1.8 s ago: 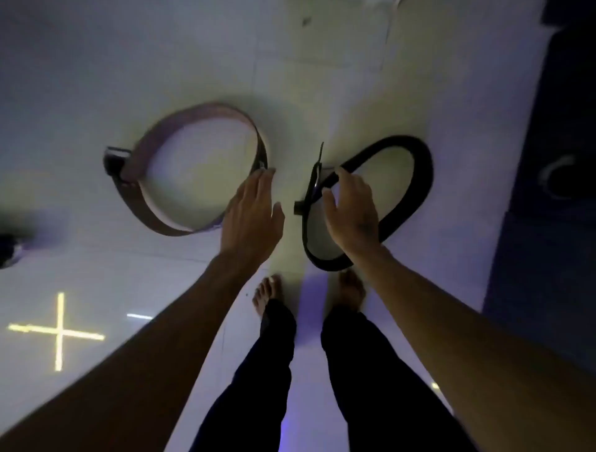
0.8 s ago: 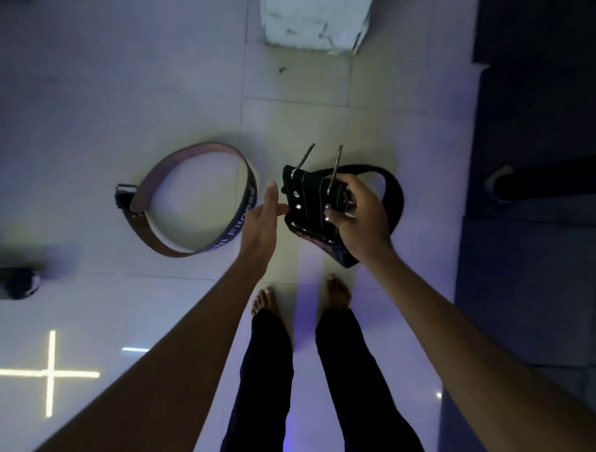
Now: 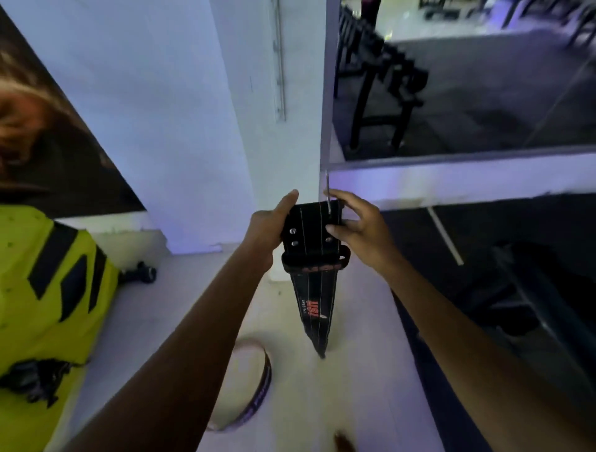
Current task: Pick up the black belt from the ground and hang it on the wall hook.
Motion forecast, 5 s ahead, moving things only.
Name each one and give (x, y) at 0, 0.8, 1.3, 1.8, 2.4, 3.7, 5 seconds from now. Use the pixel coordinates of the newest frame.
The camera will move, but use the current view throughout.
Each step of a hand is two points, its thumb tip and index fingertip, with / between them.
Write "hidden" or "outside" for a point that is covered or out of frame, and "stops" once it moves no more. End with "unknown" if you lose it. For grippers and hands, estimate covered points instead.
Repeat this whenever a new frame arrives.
black USI weightlifting belt: (315, 289) (361, 141) (362, 19) (343, 52) (350, 62) outside (343, 94)
left hand: (299, 193)/(299, 218) outside unknown
right hand: (329, 234)/(325, 196) outside unknown

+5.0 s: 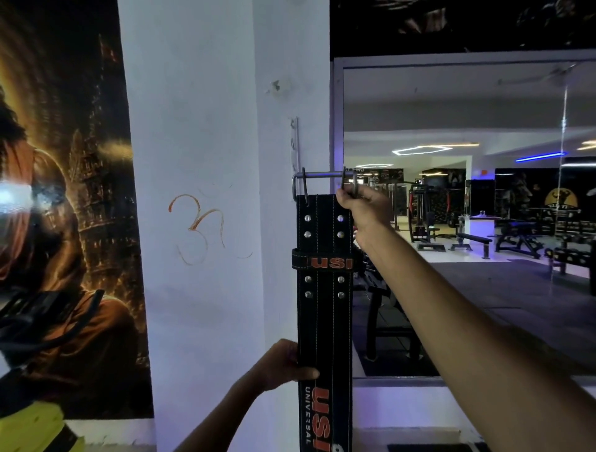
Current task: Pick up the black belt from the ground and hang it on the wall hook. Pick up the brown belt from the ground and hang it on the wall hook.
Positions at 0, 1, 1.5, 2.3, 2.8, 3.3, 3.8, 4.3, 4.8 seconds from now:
black USI weightlifting belt: (325, 368) (336, 314) (302, 272) (297, 255) (296, 259) (296, 263) (295, 283) stops
left hand: (317, 373)/(317, 371) (311, 212)/(307, 211) (295, 198)/(287, 188) (288, 194)/(283, 185) (286, 193)/(282, 193) (285, 210)/(285, 209) (274, 237)/(273, 235) outside outside
right hand: (338, 195)/(344, 189) (336, 208)/(334, 203) (315, 189)/(313, 188) (304, 187)/(302, 188) (303, 193)/(303, 192) (299, 206)/(309, 196) (305, 242)/(306, 233) outside/(250, 447) outside

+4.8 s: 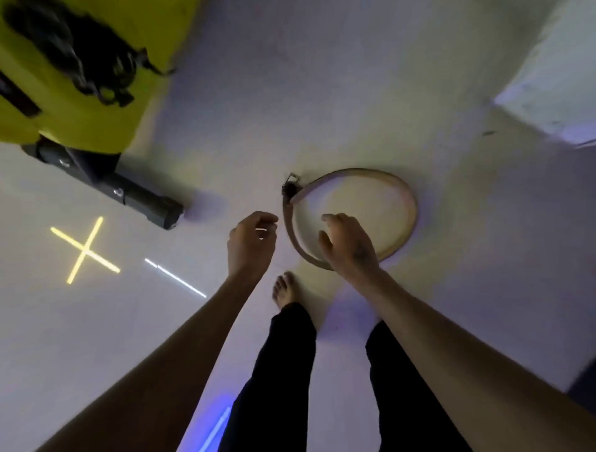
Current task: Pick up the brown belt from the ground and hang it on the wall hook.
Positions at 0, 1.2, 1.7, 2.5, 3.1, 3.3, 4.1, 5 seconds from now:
brown-lined Rishi Fitness belt: (410, 219) (458, 204) hidden hidden hidden hidden hidden hidden
left hand: (271, 228)/(279, 222) outside unknown
right hand: (322, 234)/(326, 220) outside unknown

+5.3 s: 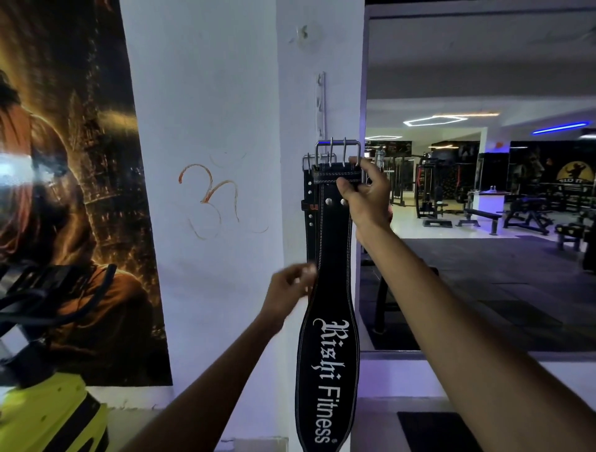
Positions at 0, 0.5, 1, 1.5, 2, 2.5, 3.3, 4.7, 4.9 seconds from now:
brown-lined Rishi Fitness belt: (330, 340) (330, 341) (331, 340) (350, 314) (348, 263) (323, 224) (321, 199) (321, 204) (321, 204)
left hand: (315, 272)/(317, 272) (325, 175)/(308, 157) (329, 178)/(329, 171) (337, 167)/(335, 163) (335, 150)/(323, 136) (320, 129)/(311, 118) (319, 108)/(310, 102) (315, 110)/(311, 114) (310, 130)/(303, 128)
right hand: (339, 184)/(351, 161) (335, 184)/(364, 159) (341, 176)/(339, 166) (353, 161)/(352, 154) (347, 147)/(346, 143) (330, 126)/(331, 123) (325, 106)/(325, 105) (326, 111)/(332, 111) (327, 136)/(334, 127)

